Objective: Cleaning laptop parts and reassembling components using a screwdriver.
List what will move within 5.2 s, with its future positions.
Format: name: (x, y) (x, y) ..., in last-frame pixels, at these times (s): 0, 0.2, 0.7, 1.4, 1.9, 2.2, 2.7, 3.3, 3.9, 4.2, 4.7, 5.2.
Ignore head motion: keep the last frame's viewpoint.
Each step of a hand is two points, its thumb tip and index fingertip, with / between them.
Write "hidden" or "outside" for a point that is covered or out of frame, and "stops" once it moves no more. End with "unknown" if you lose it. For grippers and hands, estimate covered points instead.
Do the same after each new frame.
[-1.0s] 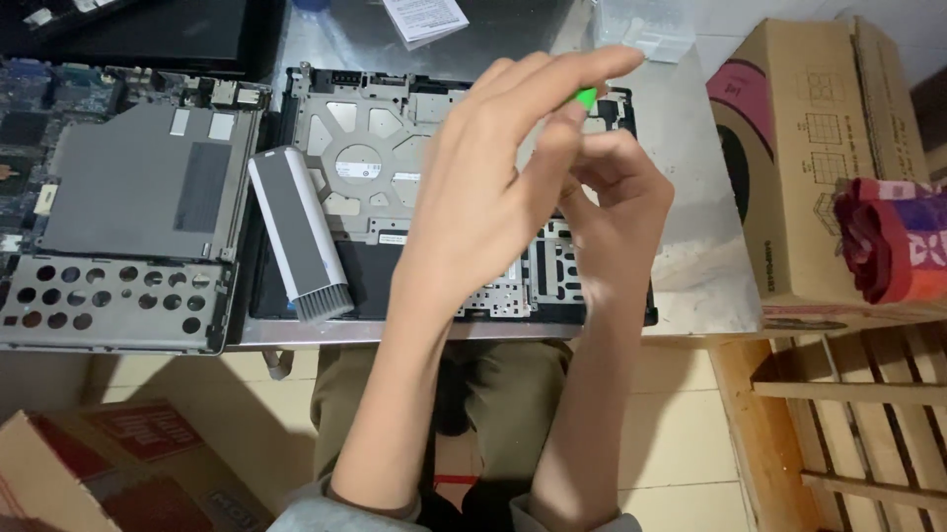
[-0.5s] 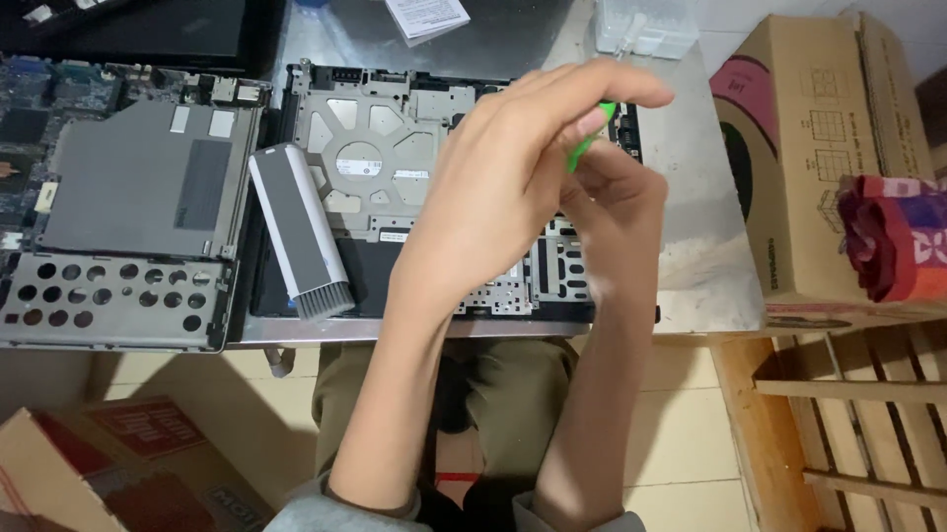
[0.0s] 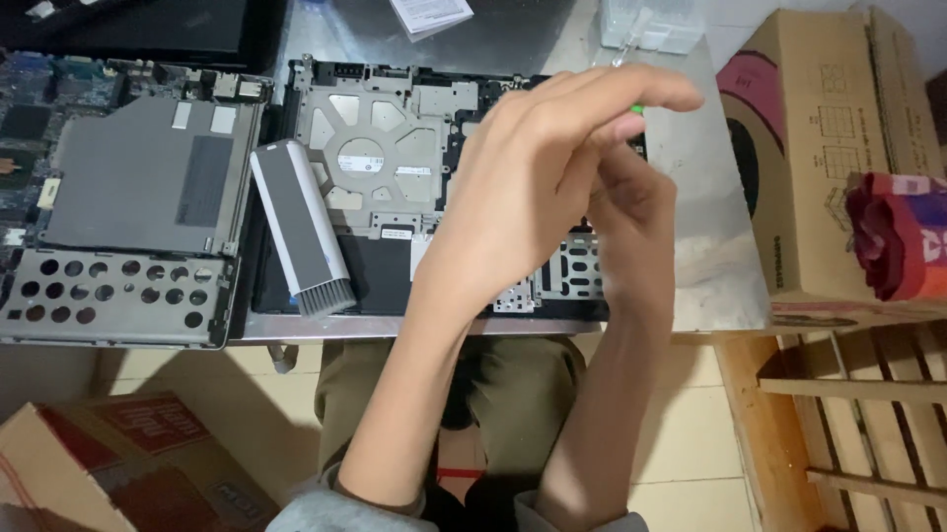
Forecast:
green-handled screwdriver: (629, 118) (636, 124) (603, 104) (331, 90) (296, 110) (274, 113) (195, 127) (76, 147) (169, 40) (102, 78) (118, 126) (118, 126)
grey and white cleaning brush: (300, 226) (300, 226) (300, 226) (300, 226) (300, 226) (300, 226) (300, 226) (300, 226) (308, 228) (438, 202) (399, 107) (329, 122)
black laptop palmrest frame with metal plates: (441, 192) (441, 192) (441, 192) (441, 192) (441, 192) (441, 192) (441, 192) (441, 192) (441, 192) (441, 192) (441, 192) (487, 185)
left hand: (594, 140)/(662, 105) (618, 136)/(684, 100) (627, 105)/(641, 91) (281, 25)/(335, 33) (191, 27)/(292, 46) (169, 36)/(275, 49) (59, 40)/(216, 62) outside/(93, 71) (196, 59)/(186, 48) (173, 110)/(162, 82) (377, 55)/(429, 87) (314, 65)/(346, 106)
right hand: (573, 174)/(563, 147) (573, 174)/(575, 158) (554, 174)/(549, 157) (521, 297)/(527, 215) (513, 309)/(529, 238) (512, 338)/(518, 251) (443, 342)/(436, 301) (437, 384)/(441, 286) (327, 280)/(373, 190) (444, 256)/(452, 200) (453, 174)/(463, 113) (658, 110)/(654, 134)

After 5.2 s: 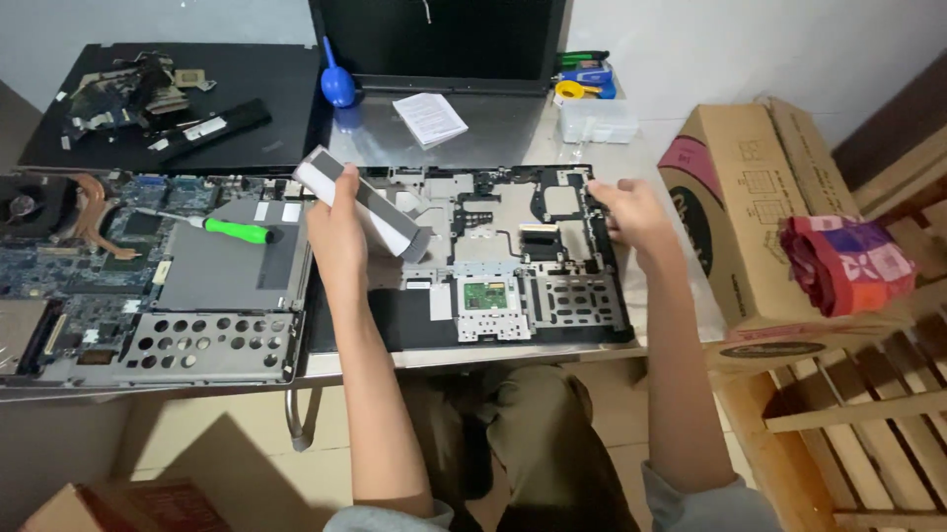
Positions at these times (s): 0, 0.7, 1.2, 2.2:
grey and white cleaning brush: (363, 204) (344, 141) (445, 137) (309, 168)
black laptop palmrest frame with metal plates: (473, 251) (655, 177) (659, 187) (632, 198)
left hand: (348, 171)/(367, 197) (292, 138)/(343, 109) (482, 151)/(436, 106) (352, 155)/(324, 131)
right hand: (594, 185)/(597, 203) (788, 220)/(816, 184) (786, 247)/(840, 207) (799, 244)/(822, 223)

